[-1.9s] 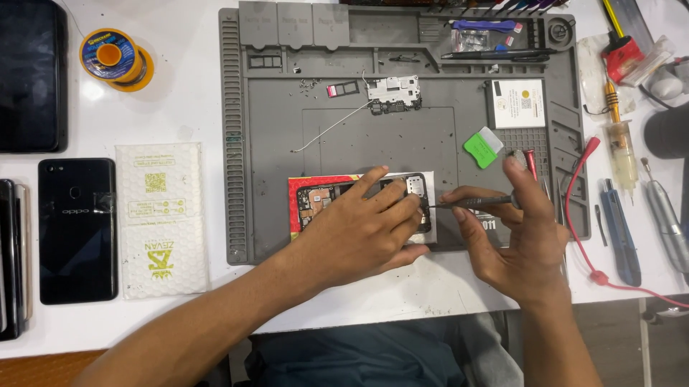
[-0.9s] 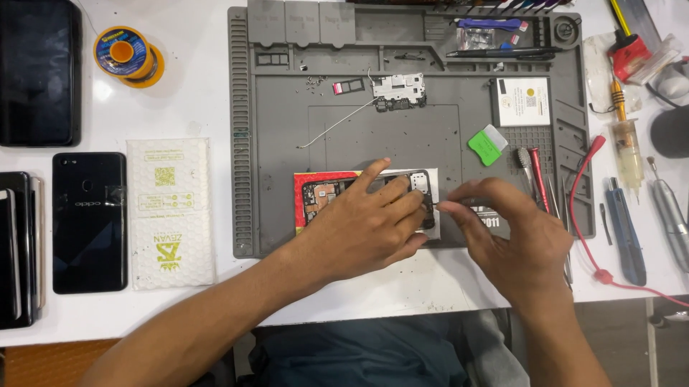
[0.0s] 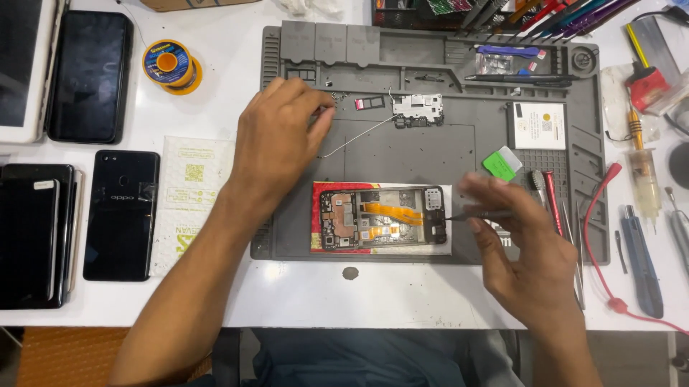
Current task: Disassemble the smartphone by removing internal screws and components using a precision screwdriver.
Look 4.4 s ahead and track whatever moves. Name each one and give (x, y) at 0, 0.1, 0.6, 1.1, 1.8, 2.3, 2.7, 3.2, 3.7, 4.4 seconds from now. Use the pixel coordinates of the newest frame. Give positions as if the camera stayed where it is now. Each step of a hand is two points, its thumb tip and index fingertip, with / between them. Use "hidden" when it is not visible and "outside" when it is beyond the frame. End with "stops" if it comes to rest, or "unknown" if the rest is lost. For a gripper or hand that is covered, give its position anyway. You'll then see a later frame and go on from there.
gray precision screwdriver: (487, 215) (487, 217) (490, 218) (494, 221) (554, 262) (541, 259) (542, 257) (538, 259) (495, 250) (464, 244)
left hand: (330, 110)/(326, 105) (333, 112)/(334, 99) (348, 107)/(344, 107) (428, 210)/(437, 197) (444, 218)/(439, 197) (445, 223)/(439, 204) (444, 225)/(440, 203) (445, 230)/(440, 221) (408, 225)/(416, 226) (411, 229)/(414, 226)
right hand: (475, 221)/(495, 184) (463, 217)/(492, 198) (466, 217)/(487, 199) (472, 227)/(494, 189) (533, 250)/(649, 257) (516, 246)/(637, 253) (516, 244)/(634, 252) (514, 243)/(615, 260) (463, 247)/(526, 225) (427, 247)/(470, 225)

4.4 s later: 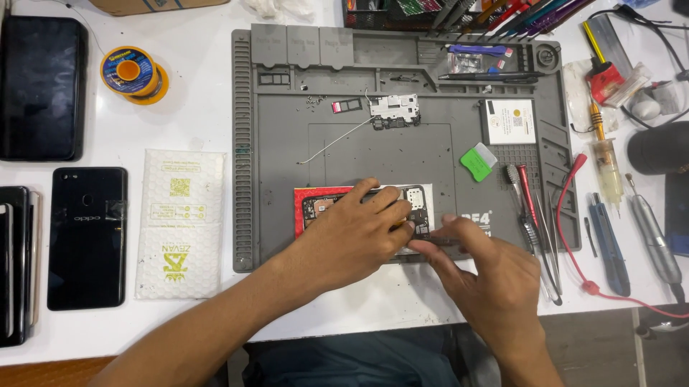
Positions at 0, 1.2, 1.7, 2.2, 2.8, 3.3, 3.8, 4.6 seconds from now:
gray precision screwdriver: (448, 243) (447, 244) (453, 246) (457, 246) (452, 246) (445, 250) (522, 260) (494, 187)
left hand: (395, 230)/(398, 226) (299, 106)/(297, 103) (333, 128)/(331, 133) (414, 217)/(417, 190) (416, 212)/(417, 193) (418, 211)/(417, 195) (420, 214)/(420, 200) (427, 232)/(427, 207)
right hand: (413, 247)/(453, 224) (425, 243)/(453, 226) (446, 249)/(460, 217) (436, 255)/(462, 222) (429, 253)/(459, 223) (435, 246)/(447, 240) (503, 250)/(608, 281) (473, 189)/(546, 151)

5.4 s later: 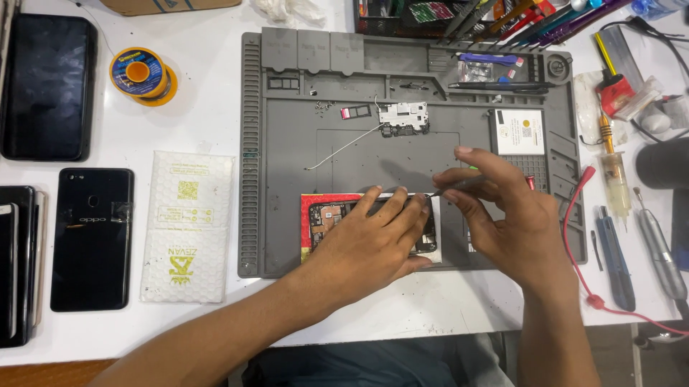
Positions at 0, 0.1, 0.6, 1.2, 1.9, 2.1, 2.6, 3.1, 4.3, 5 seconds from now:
gray precision screwdriver: (466, 187) (463, 183) (469, 183) (467, 183) (469, 189) (470, 187) (469, 188) (504, 227) (468, 198) (453, 191)
left hand: (431, 262)/(422, 210) (431, 261)/(421, 211) (427, 266)/(420, 209) (367, 190)/(389, 165) (323, 112)/(320, 121) (330, 128)/(329, 134) (393, 190)/(398, 169) (401, 209)/(425, 181) (410, 224)/(418, 184) (407, 225)/(409, 192)
right hand: (454, 192)/(462, 157) (452, 195)/(456, 159) (433, 184)/(472, 160) (449, 185)/(473, 157) (446, 189)/(471, 162) (446, 196)/(472, 160) (451, 193)/(477, 155) (488, 220)/(570, 197) (455, 194)/(495, 169) (440, 198)/(461, 163)

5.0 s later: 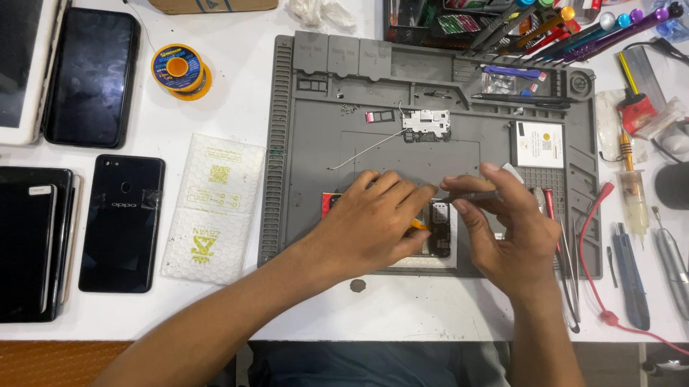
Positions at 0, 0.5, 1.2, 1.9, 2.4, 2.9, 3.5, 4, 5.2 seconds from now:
gray precision screwdriver: (476, 197) (479, 194) (475, 193) (496, 195) (506, 199) (502, 199) (487, 198) stops
left hand: (426, 228)/(430, 196) (337, 125)/(335, 121) (452, 212)/(462, 187) (445, 203)/(429, 206) (441, 195)/(426, 198) (440, 246)/(445, 194) (447, 265)/(438, 207) (484, 213)/(460, 195) (437, 206)/(450, 202)
right hand: (461, 203)/(486, 169) (464, 199)/(487, 166) (473, 190)/(482, 162) (489, 198)/(550, 161) (510, 199)/(565, 166) (503, 199)/(553, 170) (472, 200)/(490, 181) (492, 193)/(511, 170) (467, 197)/(515, 169)

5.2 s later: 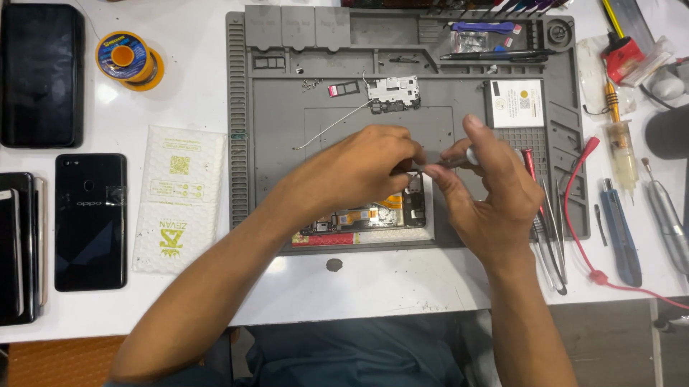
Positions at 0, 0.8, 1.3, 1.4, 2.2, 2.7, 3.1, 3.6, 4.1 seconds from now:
gray precision screwdriver: (452, 161) (458, 218) (421, 227) (410, 229) (424, 232) (436, 233) (416, 225) (533, 199) (471, 232)
left hand: (405, 175)/(421, 170) (373, 145)/(377, 152) (397, 230)/(400, 188) (394, 232)/(404, 189) (426, 249)/(427, 226) (416, 238)/(412, 239) (397, 225)/(391, 227) (380, 214)/(388, 225) (392, 213)/(389, 226)
right hand: (431, 162)/(471, 126) (446, 223)/(498, 189) (422, 231)/(429, 228) (433, 246)/(424, 242) (429, 239)/(460, 229) (445, 252)/(459, 220) (422, 232)/(438, 227) (529, 190)/(632, 170) (457, 235)/(523, 226)

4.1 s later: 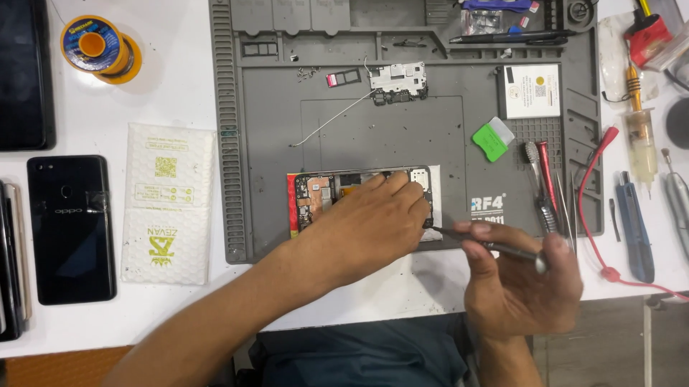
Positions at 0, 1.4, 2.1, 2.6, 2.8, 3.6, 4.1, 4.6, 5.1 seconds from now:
gray precision screwdriver: (491, 245) (556, 218) (485, 185) stops
black phone speaker module: (423, 193) (423, 193) (423, 193) (424, 197) (423, 197) (436, 193) (507, 180) stops
thin white antenna cable: (333, 118) (333, 118) (333, 118) (333, 118) (333, 118) (333, 118) (333, 118) (347, 113) (361, 107)
left hand: (399, 216)/(396, 229) (406, 220)/(395, 234) (357, 151)/(371, 152) (388, 242)/(384, 181) (390, 240)/(384, 185) (390, 239)/(384, 185) (392, 266)/(382, 185) (325, 126)/(317, 136) (355, 151)/(352, 151)
right hand: (471, 242)/(552, 242) (545, 198)/(646, 176) (408, 218)/(435, 202) (420, 215)/(435, 201) (419, 216)/(435, 201) (453, 203)/(458, 214) (520, 195)/(533, 185) (533, 200)/(534, 197) (506, 176)/(519, 170)

